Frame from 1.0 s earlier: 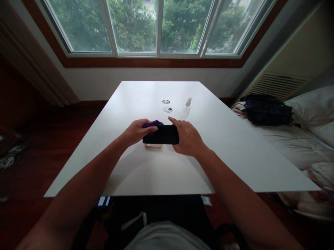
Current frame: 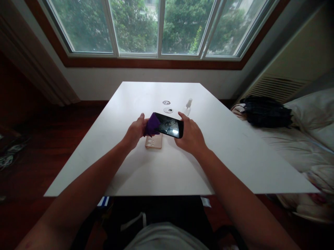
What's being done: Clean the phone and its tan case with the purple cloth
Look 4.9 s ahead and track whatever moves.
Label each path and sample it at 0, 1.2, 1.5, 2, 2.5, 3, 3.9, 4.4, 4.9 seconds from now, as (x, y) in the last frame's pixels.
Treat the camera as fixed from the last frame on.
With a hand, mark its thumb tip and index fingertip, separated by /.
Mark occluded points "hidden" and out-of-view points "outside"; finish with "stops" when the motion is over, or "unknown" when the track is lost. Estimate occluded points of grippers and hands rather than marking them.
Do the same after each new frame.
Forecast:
black smartphone: (168, 126) (162, 132) (161, 132) (165, 128) (162, 128) (161, 130) (163, 128) (162, 126) (156, 136)
left hand: (148, 113)/(156, 124) (152, 118)/(151, 127) (148, 115)/(149, 129) (157, 126)/(155, 126) (149, 117)/(148, 128) (154, 120)/(150, 131) (151, 120)/(149, 129) (154, 120)/(154, 121) unknown
right hand: (179, 135)/(179, 113) (171, 140)/(168, 120) (171, 140)/(170, 119) (175, 137)/(176, 115) (170, 137)/(172, 116) (170, 138)/(171, 119) (170, 139)/(174, 116) (167, 137)/(174, 114) (156, 136)/(157, 140)

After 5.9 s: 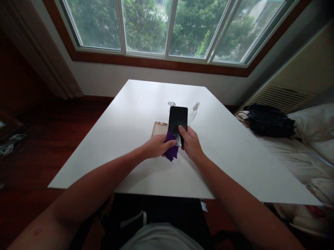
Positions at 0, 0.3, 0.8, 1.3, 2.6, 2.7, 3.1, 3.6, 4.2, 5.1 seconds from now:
black smartphone: (177, 126) (171, 131) (159, 144) (178, 128) (182, 124) (181, 123) (176, 126) (171, 129) (169, 135) (174, 130)
purple cloth: (171, 147) (164, 134) (148, 116) (166, 133) (166, 131) (167, 132) (170, 138) (167, 134) (158, 127) (167, 130)
left hand: (178, 141)/(173, 147) (169, 125)/(164, 137) (152, 110)/(150, 121) (167, 124)/(169, 137) (163, 123)/(171, 127) (165, 125)/(171, 128) (178, 140)/(175, 135) (173, 133)/(168, 140) (162, 119)/(161, 129) (171, 128)/(169, 131)
right hand: (180, 126)/(179, 133) (172, 132)/(170, 135) (161, 145)/(161, 148) (180, 127)/(177, 133) (183, 128)/(181, 131) (182, 128)/(179, 131) (179, 128)/(176, 132) (176, 129)/(173, 133) (173, 134)/(169, 136) (176, 132)/(175, 136)

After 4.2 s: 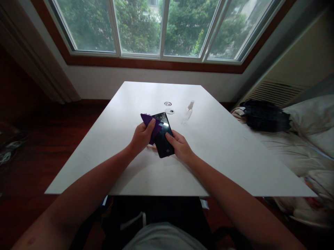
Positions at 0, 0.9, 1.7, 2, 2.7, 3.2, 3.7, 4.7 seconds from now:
black smartphone: (163, 135) (167, 130) (162, 135) (172, 125) (162, 137) (163, 134) (171, 126) (164, 132)
purple cloth: (151, 127) (160, 130) (153, 124) (167, 143) (149, 124) (158, 131) (167, 143) (159, 130)
left hand: (155, 120)/(155, 129) (164, 128)/(163, 131) (160, 122)/(158, 127) (175, 140)/(173, 142) (154, 117)/(153, 129) (167, 129)/(164, 132) (175, 143)/(172, 143) (166, 128)/(163, 133)
right hand: (166, 134)/(163, 136) (169, 131)/(169, 136) (164, 134)/(163, 138) (175, 124)/(174, 132) (164, 138)/(161, 140) (167, 130)/(164, 135) (175, 125)/(173, 134) (169, 129)/(167, 137)

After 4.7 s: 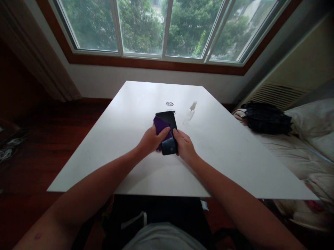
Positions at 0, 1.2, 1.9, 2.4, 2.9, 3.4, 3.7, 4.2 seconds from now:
black smartphone: (167, 133) (160, 140) (178, 125) (162, 138) (169, 131) (180, 124) (179, 124) (176, 125)
purple cloth: (162, 130) (148, 120) (171, 141) (149, 122) (162, 132) (172, 147) (171, 146) (167, 146)
left hand: (169, 128)/(165, 133) (155, 116)/(153, 124) (177, 137)/(174, 140) (153, 115)/(153, 126) (170, 129)/(167, 135) (180, 146)/(176, 149) (179, 146)/(174, 147) (165, 126)/(169, 136)
right hand: (172, 129)/(170, 137) (165, 137)/(161, 143) (182, 125)/(178, 132) (166, 137)/(164, 144) (174, 129)/(172, 137) (186, 122)/(180, 129) (184, 123)/(181, 131) (189, 123)/(179, 135)

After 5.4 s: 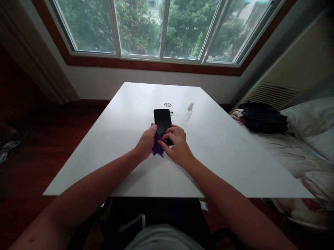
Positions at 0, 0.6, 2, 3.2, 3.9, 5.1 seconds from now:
black smartphone: (163, 126) (156, 125) (161, 128) (174, 138) (172, 142) (172, 141)
purple cloth: (158, 145) (190, 130) (162, 145) (178, 136) (182, 131) (183, 132)
left hand: (157, 124)/(160, 130) (151, 121)/(156, 122) (153, 124)/(158, 128) (166, 130)/(167, 141) (167, 133)/(164, 145) (168, 133)/(166, 144)
right hand: (160, 141)/(163, 140) (191, 123)/(197, 119) (159, 140)/(158, 140) (177, 126)/(175, 133) (183, 122)/(180, 130) (181, 122)/(179, 129)

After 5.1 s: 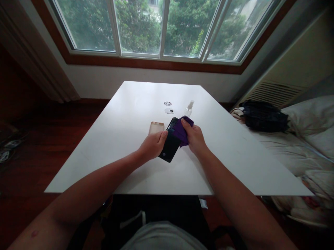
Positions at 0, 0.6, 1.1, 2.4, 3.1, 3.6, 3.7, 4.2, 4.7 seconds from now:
black smartphone: (172, 140) (164, 126) (172, 136) (171, 135) (167, 133) (165, 132) (165, 133) (164, 129) (161, 124)
purple cloth: (183, 131) (162, 151) (179, 134) (180, 133) (186, 125) (181, 125) (179, 126) (173, 131) (166, 138)
left hand: (168, 131)/(165, 142) (154, 121)/(155, 133) (165, 129)/(163, 140) (163, 127)/(161, 139) (160, 125)/(156, 138) (157, 124)/(160, 134) (158, 125)/(160, 135) (157, 124)/(159, 134) (153, 122)/(154, 132)
right hand: (181, 120)/(179, 128) (154, 145)/(154, 148) (178, 122)/(175, 130) (178, 123)/(176, 130) (187, 118)/(184, 122) (181, 121)/(180, 121) (180, 122)/(178, 122) (174, 128)/(176, 124) (168, 136)/(169, 124)

